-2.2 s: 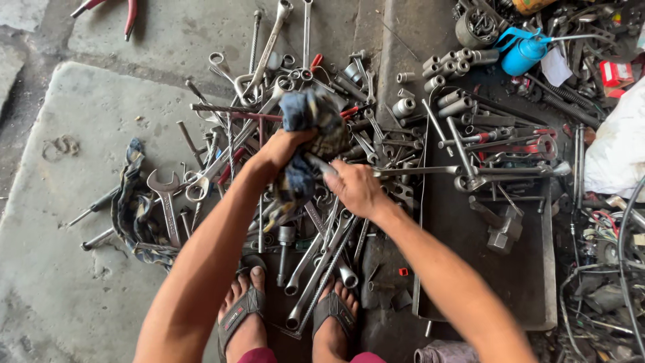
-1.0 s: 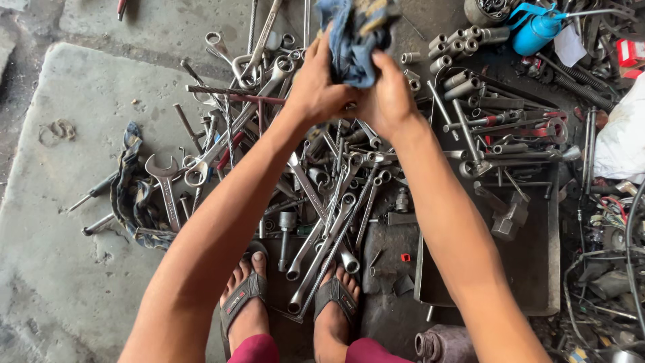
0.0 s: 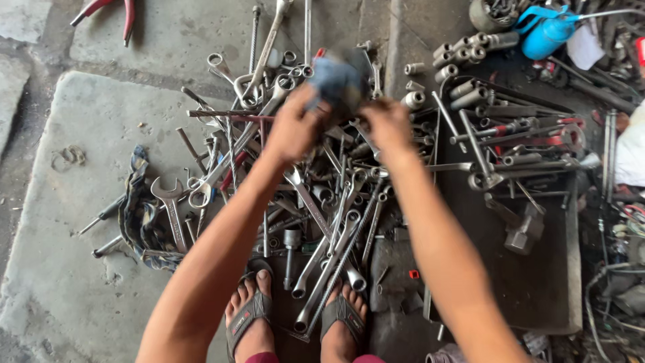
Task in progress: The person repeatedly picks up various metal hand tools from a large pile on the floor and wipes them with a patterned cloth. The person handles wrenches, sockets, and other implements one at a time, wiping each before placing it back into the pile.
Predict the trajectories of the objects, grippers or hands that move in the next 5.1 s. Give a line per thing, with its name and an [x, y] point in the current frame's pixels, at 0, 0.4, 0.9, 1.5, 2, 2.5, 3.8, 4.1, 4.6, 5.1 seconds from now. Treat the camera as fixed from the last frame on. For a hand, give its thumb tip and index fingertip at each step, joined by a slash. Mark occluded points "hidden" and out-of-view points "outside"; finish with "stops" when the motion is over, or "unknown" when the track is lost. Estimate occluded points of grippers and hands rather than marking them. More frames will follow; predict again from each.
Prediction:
blue and yellow checkered cloth: [335, 89] [316, 133] [328, 118] [309, 131] [316, 160] [319, 138] [256, 102] [266, 76] stops
dark tubular socket spanner: [361, 109] [335, 132] [330, 127] [323, 121] [326, 151] hidden hidden [478, 214] stops
left hand: [322, 101]/[321, 87] [319, 106]/[315, 111] [325, 139]/[320, 118] [286, 117]/[311, 126] [306, 127]/[311, 148] [310, 142]/[309, 137] [225, 79]/[252, 92] [226, 64]/[257, 72] stops
right hand: [366, 107]/[367, 110] [328, 130]/[338, 140] [338, 124]/[336, 136] [332, 131]/[336, 145] [332, 136]/[340, 135] [342, 139]/[340, 132] [421, 145]/[420, 136] [335, 115]/[332, 110] [340, 118]/[338, 116] [319, 109]/[328, 105]

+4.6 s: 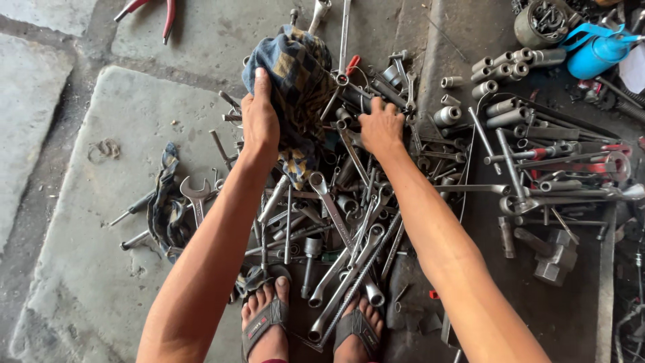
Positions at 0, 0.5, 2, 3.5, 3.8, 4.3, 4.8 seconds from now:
blue and yellow checkered cloth: [294, 91] [297, 87] [355, 135] [331, 159] [298, 137] [337, 145] [340, 150]
flat steel feeler gauge: hidden hidden [375, 157] [333, 128] [287, 112] hidden hidden
left hand: [257, 70]/[284, 83] [259, 68]/[284, 81] [368, 120]/[350, 136] [318, 114]/[319, 116] [271, 97]/[279, 96] [331, 105]/[345, 115] [349, 138]/[344, 135]
right hand: [365, 126]/[362, 123] [343, 115]/[353, 111] [374, 157]/[385, 153] [378, 173]/[379, 175] [392, 190]/[400, 184] [354, 147]/[352, 127] [354, 156]/[347, 154]

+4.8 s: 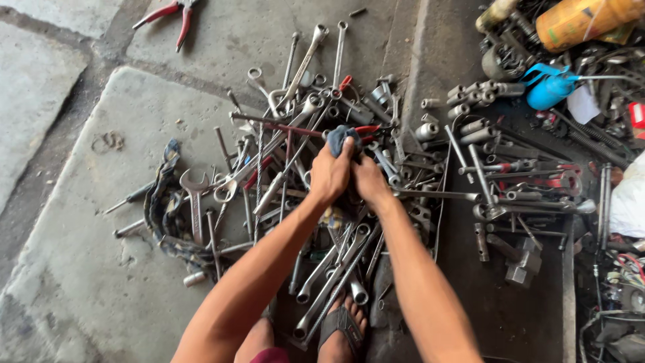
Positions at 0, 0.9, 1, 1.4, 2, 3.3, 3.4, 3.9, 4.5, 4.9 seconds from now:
blue and yellow checkered cloth: [341, 151] [346, 206] [338, 197] [318, 173] [314, 152] [350, 128] [360, 119] [356, 161] [322, 159] [363, 173]
flat steel feeler gauge: hidden [408, 175] [437, 195] [523, 220] hidden hidden hidden hidden hidden hidden
long silver tubular socket: hidden hidden hidden hidden hidden [384, 103] [377, 116] [398, 147] [425, 186] [355, 180]
left hand: [350, 139]/[344, 140] [351, 158]/[348, 177] [340, 149]/[337, 169] [306, 126]/[318, 139] [289, 121]/[294, 121] [339, 111]/[344, 101] [358, 119]/[359, 98] [362, 175]/[365, 157] [345, 163]/[342, 145] [364, 147]/[362, 153]
right hand: [352, 159]/[345, 159] [405, 174]/[401, 174] [442, 186]/[441, 187] [533, 220]/[520, 221] [388, 117]/[387, 116] [386, 112]/[386, 100] [377, 123]/[376, 114] [369, 159]/[374, 161] [443, 195]/[447, 192] [353, 184]/[363, 181]

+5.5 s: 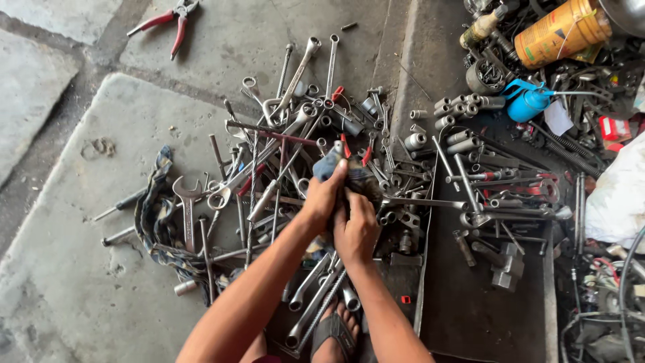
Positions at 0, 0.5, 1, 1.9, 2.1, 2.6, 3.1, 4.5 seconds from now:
blue and yellow checkered cloth: [348, 179] [349, 190] [322, 187] [362, 110] [361, 122] [377, 115] [430, 116] [455, 143]
long silver tubular socket: [340, 161] [363, 182] [383, 204] [510, 243] stops
red-handled pliers: [357, 144] [357, 144] [357, 144] hidden hidden hidden hidden [369, 154]
left hand: [339, 160]/[350, 162] [355, 171]/[345, 189] [318, 146]/[316, 174] [357, 74]/[368, 80] [340, 90]/[332, 83] [255, 65]/[253, 58] [332, 139]/[346, 123] [354, 157]/[355, 155]
right hand: [344, 201]/[350, 189] [373, 174]/[371, 176] [417, 202]/[407, 202] [380, 126]/[380, 109] [393, 107]/[391, 110] [522, 96]/[507, 87] [522, 94]/[503, 80] [493, 146]/[481, 124]

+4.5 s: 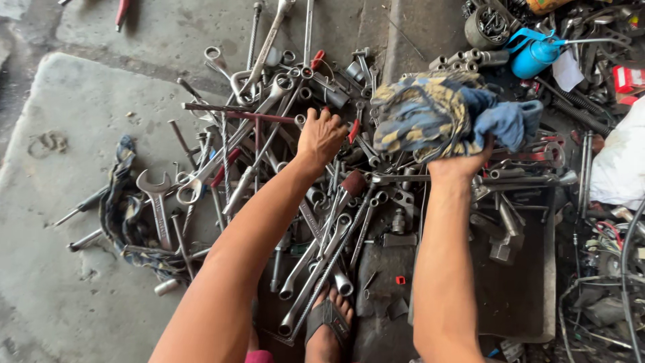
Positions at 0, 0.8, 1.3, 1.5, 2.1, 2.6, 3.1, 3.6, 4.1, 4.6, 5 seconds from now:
blue and yellow checkered cloth: [448, 116] [381, 123] [334, 216] [408, 135] [374, 163] [377, 199] [369, 199] [376, 168] [401, 159] [421, 170] [375, 167]
red-handled pliers: [354, 129] [352, 181] [357, 106] [351, 108] [331, 114] [385, 142] [376, 136] [378, 174] [381, 208] [364, 212] [356, 211]
left hand: [337, 134]/[338, 132] [364, 128]/[362, 118] [339, 80]/[328, 69] [373, 126]/[367, 108] [348, 140]/[342, 131] [368, 161]/[355, 152] [357, 144]/[361, 151] [356, 174]/[347, 187] [382, 197]/[363, 207] [356, 201]/[344, 213] [352, 198]/[347, 211]
right hand: [491, 117]/[479, 92] [377, 144]/[377, 132] [360, 199]/[368, 187] [394, 157]/[384, 146] [374, 176]/[359, 161] [404, 169]/[382, 157] [390, 179]/[371, 174] [390, 173]/[391, 169] [416, 155]/[410, 158] [464, 166]/[452, 159] [382, 162]/[376, 157]

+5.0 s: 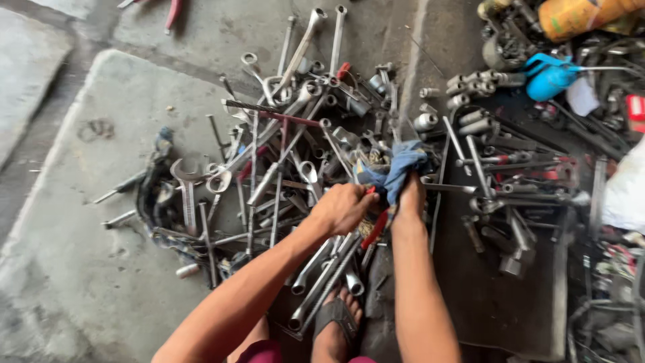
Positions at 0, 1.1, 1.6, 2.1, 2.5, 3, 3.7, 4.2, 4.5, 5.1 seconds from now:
blue and yellow checkered cloth: [398, 169] [379, 210] [362, 220] [475, 229] [502, 236] [487, 204] [387, 118] [414, 156] [418, 147] [437, 140]
red-handled pliers: [377, 210] [342, 166] [365, 167] [521, 207] [572, 215] [564, 210] stops
long steel ratchet wrench: [278, 163] [278, 163] [278, 163] [278, 163] [278, 163] [278, 163] [278, 163] [291, 149] [275, 128] [274, 125]
left hand: [376, 192]/[370, 206] [335, 163]/[333, 181] [362, 177]/[357, 192] [350, 173]/[345, 182] [334, 165]/[328, 166] [285, 125]/[283, 115] [310, 131]/[302, 130] [310, 122]/[305, 122] [288, 117]/[278, 118] [341, 117]/[335, 124]
right hand: [406, 164]/[400, 161] [404, 203]/[400, 204] [363, 219]/[362, 205] [533, 209]/[517, 198] [548, 224]/[533, 215] [526, 175]/[509, 169] [388, 94]/[389, 101] [444, 128]/[430, 130] [452, 122]/[435, 124] [475, 114]/[457, 112]

